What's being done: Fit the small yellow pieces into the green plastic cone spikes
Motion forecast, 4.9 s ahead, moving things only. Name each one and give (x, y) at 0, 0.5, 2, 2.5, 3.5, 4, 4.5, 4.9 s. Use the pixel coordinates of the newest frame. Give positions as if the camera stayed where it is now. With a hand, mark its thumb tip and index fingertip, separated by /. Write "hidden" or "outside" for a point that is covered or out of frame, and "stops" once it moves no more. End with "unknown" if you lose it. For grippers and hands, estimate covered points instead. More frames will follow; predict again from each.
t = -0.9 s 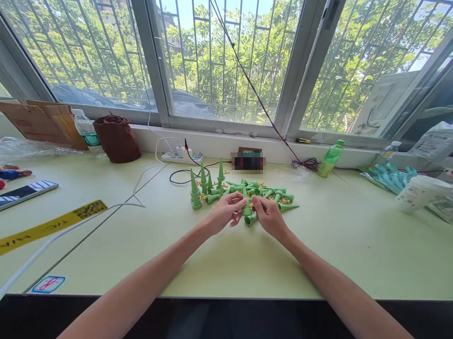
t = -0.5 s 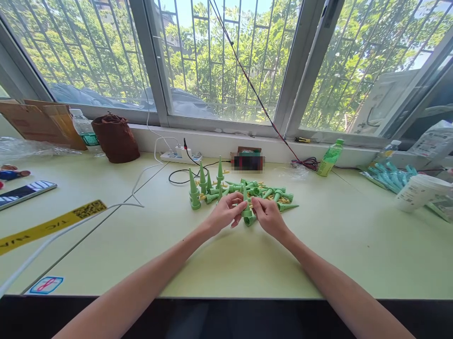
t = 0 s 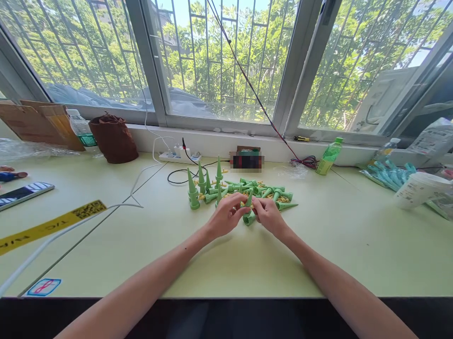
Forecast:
left hand: (250, 207)/(248, 206) (250, 210)/(252, 209) (250, 213)/(255, 213) (251, 210)/(249, 211) (251, 205)/(244, 206) (251, 209)/(249, 211) (251, 202)/(245, 206) (250, 203)/(252, 211)
right hand: (251, 197)/(259, 213) (250, 200)/(260, 214) (251, 198)/(260, 215) (251, 200)/(261, 216) (252, 201)/(259, 214) (252, 200)/(261, 213) (252, 200)/(260, 213) (245, 208)/(259, 217)

